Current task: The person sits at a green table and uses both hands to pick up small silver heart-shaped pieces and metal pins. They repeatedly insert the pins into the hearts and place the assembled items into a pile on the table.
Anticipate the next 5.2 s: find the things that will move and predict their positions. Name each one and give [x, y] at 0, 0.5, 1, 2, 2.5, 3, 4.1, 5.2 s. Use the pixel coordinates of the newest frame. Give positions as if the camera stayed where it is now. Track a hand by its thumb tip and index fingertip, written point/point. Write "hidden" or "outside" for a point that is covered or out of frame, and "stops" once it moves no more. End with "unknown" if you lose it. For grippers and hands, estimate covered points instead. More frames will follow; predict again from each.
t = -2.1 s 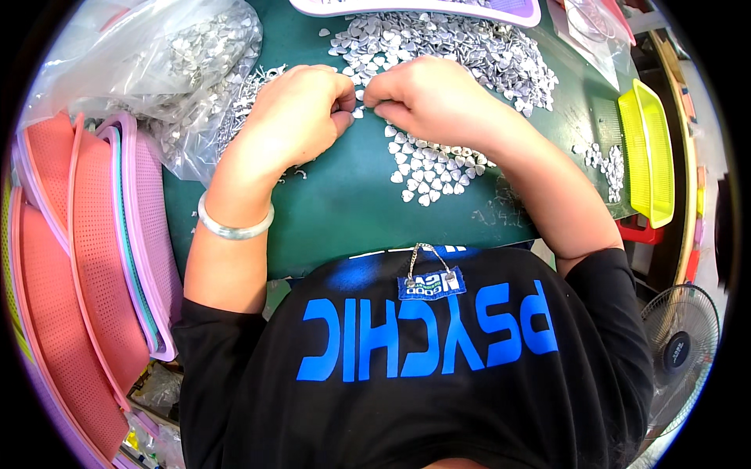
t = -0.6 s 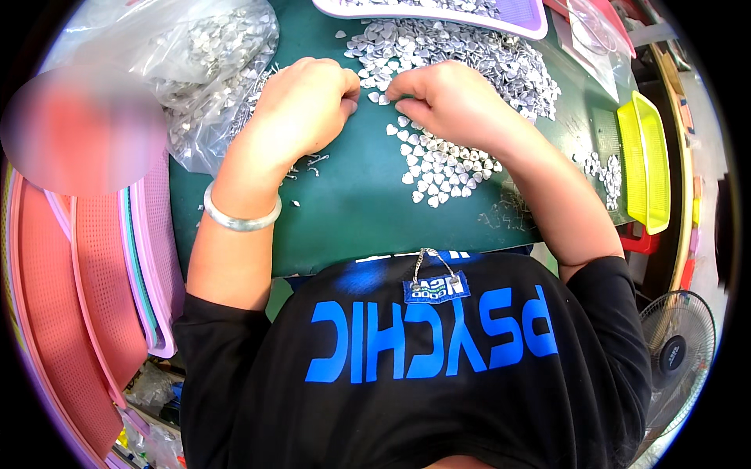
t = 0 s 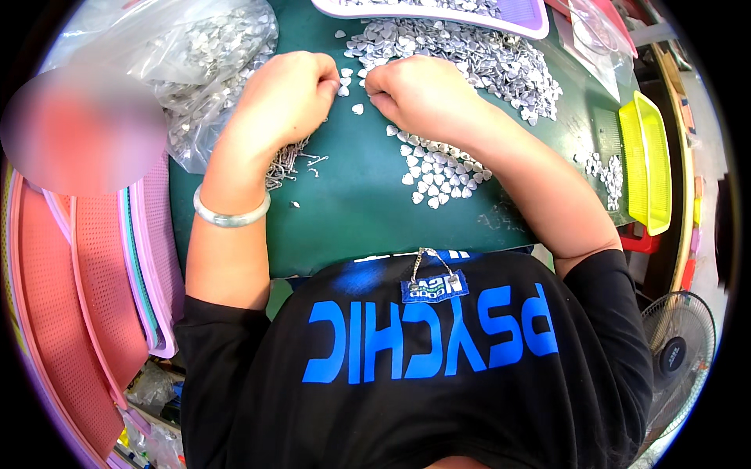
small silver heart piece: hidden hidden [377, 81] [405, 35] hidden hidden hidden hidden
left hand: [328, 85]/[324, 80] [332, 91]/[337, 79] [348, 93]/[348, 84] [315, 87]/[314, 76] [305, 74]/[304, 67] [316, 71]/[323, 63] [330, 74]/[328, 71] [335, 89]/[336, 81]
right hand: [377, 99]/[379, 94] [390, 80]/[377, 76] [391, 85]/[384, 83] [407, 29]/[404, 30] [340, 89]/[337, 80] outside [367, 83]/[367, 81] outside

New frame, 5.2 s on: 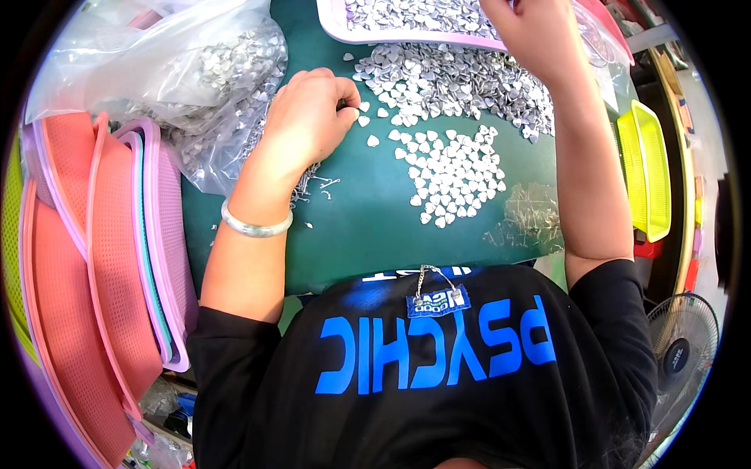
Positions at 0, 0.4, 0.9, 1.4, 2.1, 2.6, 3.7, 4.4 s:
small silver heart piece: [364, 107] [364, 107] [364, 107] [371, 117] [385, 134] hidden hidden hidden
left hand: [345, 111]/[346, 103] [347, 114]/[353, 99] [351, 115]/[361, 100] [356, 128]/[365, 108] [372, 147]/[376, 128] [374, 133]/[385, 117] [372, 133]/[394, 122] [376, 128]/[392, 123]
right hand: outside [391, 117]/[391, 110] [418, 94]/[404, 93] [435, 133]/[425, 126] [435, 125]/[427, 116] [422, 113]/[419, 113] [447, 139]/[437, 130] [426, 114]/[419, 106]

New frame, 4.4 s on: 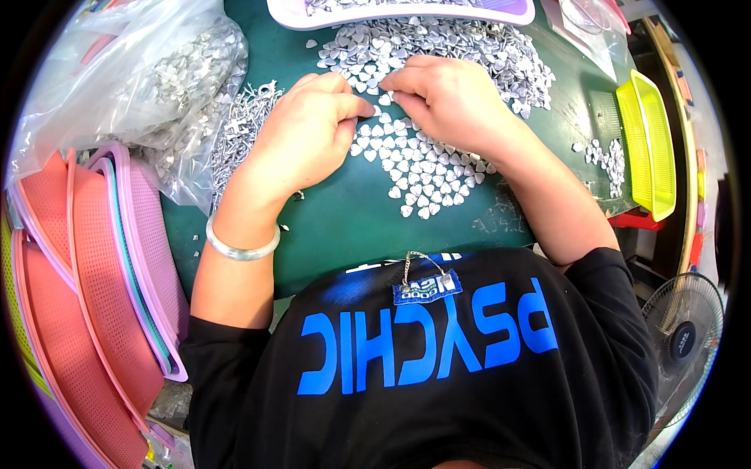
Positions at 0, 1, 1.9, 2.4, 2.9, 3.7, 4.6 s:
left hand: [346, 116]/[363, 109] [340, 105]/[356, 100] [344, 113]/[368, 106] [377, 102]/[385, 93] [377, 100]/[382, 96] [316, 97]/[339, 82] [340, 97]/[366, 94]
right hand: [400, 94]/[393, 87] [395, 108]/[397, 103] [421, 103]/[413, 98] [422, 83]/[414, 74] [417, 99]/[409, 98] [423, 106]/[407, 105] [418, 104]/[411, 101]

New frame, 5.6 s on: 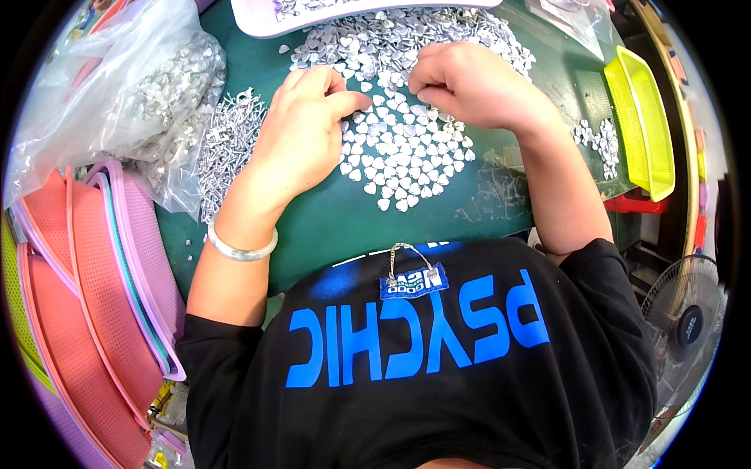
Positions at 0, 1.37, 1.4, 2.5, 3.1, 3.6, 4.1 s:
left hand: [336, 115]/[362, 106] [366, 143]/[360, 134] [365, 143]/[360, 134] [356, 127]/[356, 125] [327, 106]/[329, 100] [319, 108]/[322, 102] [318, 109]/[322, 103]
right hand: [427, 94]/[416, 92] [404, 99]/[411, 94] [404, 98]/[411, 94] [417, 102]/[409, 96] [377, 135]/[380, 121] [393, 104]/[395, 102] [407, 97]/[409, 97]

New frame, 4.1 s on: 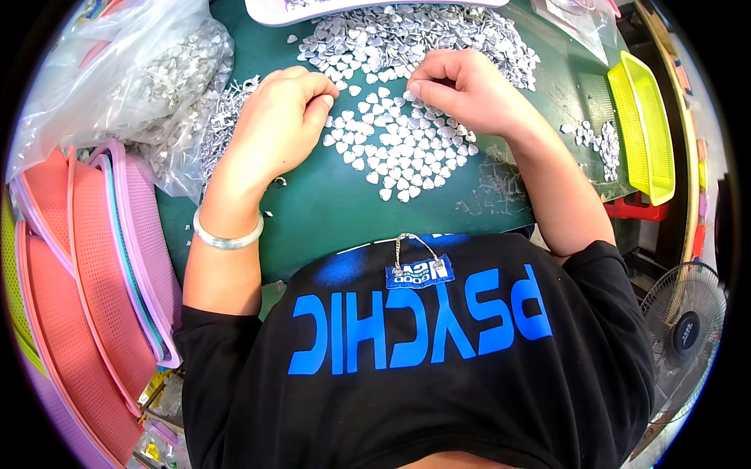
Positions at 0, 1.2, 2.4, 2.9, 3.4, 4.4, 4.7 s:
left hand: [324, 99]/[328, 92] [317, 108]/[329, 97] [381, 163]/[368, 107] [355, 153]/[341, 107] [323, 130]/[329, 103] [304, 128]/[328, 110] [309, 128]/[330, 113]
right hand: [413, 90]/[415, 90] [486, 118]/[466, 101] [431, 76]/[428, 77] outside [485, 114]/[467, 100] [490, 135]/[478, 121] [480, 139]/[473, 126]

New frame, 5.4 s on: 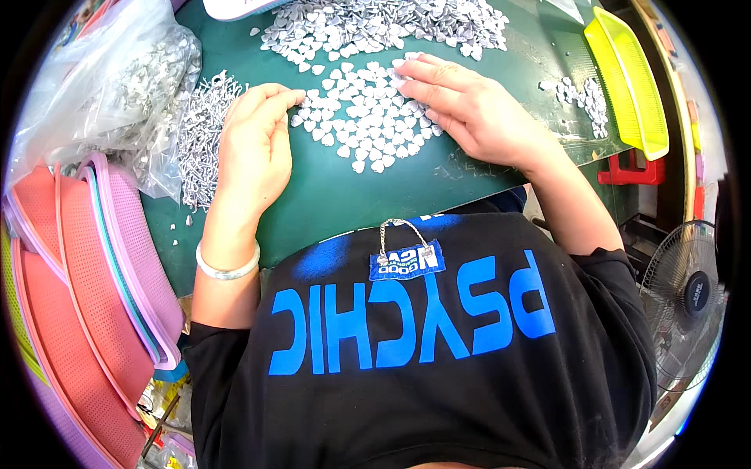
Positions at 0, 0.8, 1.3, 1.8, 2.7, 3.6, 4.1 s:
small silver heart piece: hidden [363, 118] [378, 98] [384, 90] [394, 104] [353, 96] hidden
left hand: [277, 114]/[297, 96] [283, 115]/[302, 99] [283, 115]/[301, 98] [282, 113]/[296, 96] [282, 113]/[295, 97] [266, 127]/[292, 111] [265, 124]/[289, 110]
right hand: [432, 109]/[406, 89] [379, 133]/[381, 127] [383, 93]/[378, 95] [395, 81]/[377, 82] [397, 108]/[390, 100] [364, 91]/[362, 88] [365, 81]/[368, 79]

